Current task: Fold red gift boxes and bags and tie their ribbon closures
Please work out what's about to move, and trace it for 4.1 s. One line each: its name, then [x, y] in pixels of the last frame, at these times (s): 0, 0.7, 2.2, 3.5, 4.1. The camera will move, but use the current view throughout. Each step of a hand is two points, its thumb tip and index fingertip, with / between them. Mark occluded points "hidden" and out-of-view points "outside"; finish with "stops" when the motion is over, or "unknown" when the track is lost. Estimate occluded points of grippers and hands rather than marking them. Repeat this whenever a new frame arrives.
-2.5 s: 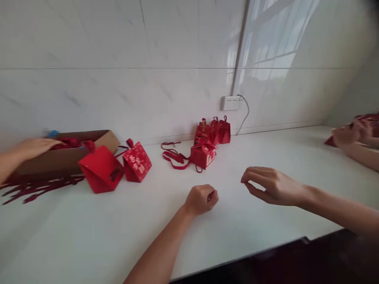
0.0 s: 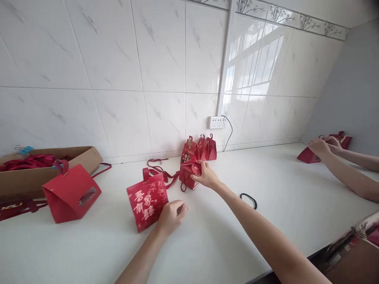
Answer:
red floral gift bag with gold characters: [148, 202] [148, 202] [205, 201] [208, 202] [208, 204]
small red gift box with ribbon bow: [190, 174] [230, 164] stops
left hand: [185, 205]/[182, 215] [186, 202]/[184, 212] [198, 201]/[189, 182] [200, 182]/[197, 184] [202, 186]/[199, 186]
right hand: [193, 175]/[198, 161] [190, 172]/[194, 158] [206, 180]/[207, 185] [205, 185]/[204, 186] [205, 185]/[203, 186]

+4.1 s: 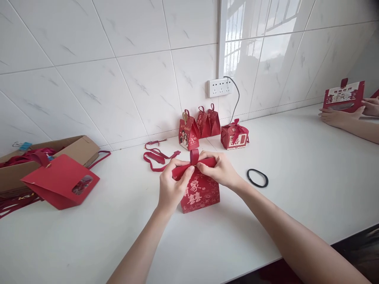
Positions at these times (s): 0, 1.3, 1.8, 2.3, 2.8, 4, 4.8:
red floral gift bag with gold characters: [198, 188] [198, 185] [184, 181] [183, 185] [183, 187] stops
left hand: [192, 166]/[189, 167] [194, 197]/[195, 183] [164, 158]/[167, 155] [175, 164]/[175, 164] [177, 164]/[177, 165] [177, 164]/[177, 166] [178, 167]/[176, 168]
right hand: [197, 165]/[194, 167] [207, 190]/[197, 171] [192, 177]/[190, 169] [192, 186]/[185, 175] [195, 169]/[191, 157] [182, 164]/[183, 157] [183, 165]/[184, 157]

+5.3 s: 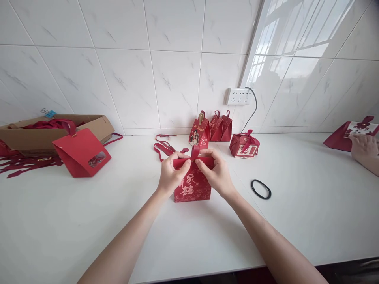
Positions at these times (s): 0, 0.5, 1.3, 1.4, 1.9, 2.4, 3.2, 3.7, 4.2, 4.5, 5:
red floral gift bag with gold characters: [192, 181] [192, 180] [193, 181] [193, 181] [193, 182] [194, 183] [195, 166] [201, 162] [197, 162] [196, 163] [200, 155]
left hand: [191, 160]/[188, 162] [191, 160]/[188, 161] [192, 161]/[190, 160] [192, 161]/[191, 159] [193, 161]/[192, 160] [193, 161]/[192, 161] [180, 157]/[175, 146] [201, 169]/[188, 145] [201, 168]/[185, 149] [200, 168]/[183, 151] [194, 166]/[186, 153]
right hand: [198, 160]/[199, 154] [198, 161]/[198, 153] [198, 160]/[201, 158] [198, 160]/[203, 159] [198, 161]/[205, 151] [198, 159]/[208, 155] [203, 174]/[199, 166] [210, 156]/[202, 156] [205, 159]/[196, 158] [205, 160]/[197, 160] [211, 155]/[203, 157]

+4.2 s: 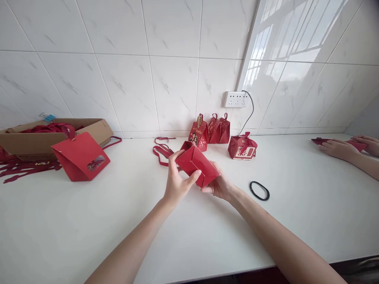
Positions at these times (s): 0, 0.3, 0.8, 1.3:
red floral gift bag with gold characters: [197, 164] [195, 165] [199, 157] [193, 175]
left hand: [200, 170]/[184, 151] [200, 170]/[182, 153] [193, 168]/[186, 156] [181, 159]/[179, 160]
right hand: [204, 162]/[195, 161] [204, 162]/[196, 162] [210, 157]/[202, 159] [203, 176]/[202, 166]

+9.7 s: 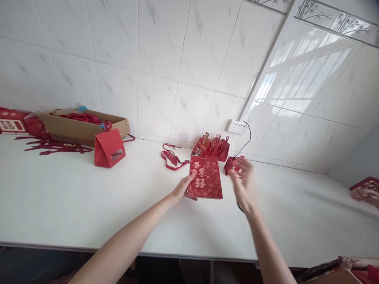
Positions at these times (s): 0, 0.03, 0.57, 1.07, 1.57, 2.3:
left hand: [197, 174]/[203, 180] [197, 173]/[202, 178] [201, 174]/[202, 176] [210, 186]/[207, 172] [203, 176]/[207, 183] [208, 194]/[204, 194]
right hand: [225, 171]/[227, 162] [223, 172]/[224, 163] [218, 178]/[209, 180] [217, 179]/[203, 180] [215, 180]/[197, 191] [225, 184]/[211, 184]

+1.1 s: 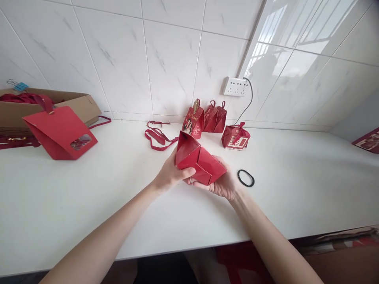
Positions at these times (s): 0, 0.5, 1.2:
red floral gift bag with gold characters: [198, 160] [194, 161] [201, 153]
left hand: [199, 167]/[196, 148] [187, 155]/[197, 162] [196, 179]/[193, 177]
right hand: [211, 155]/[194, 158] [208, 156]/[185, 174] [220, 160]/[203, 163]

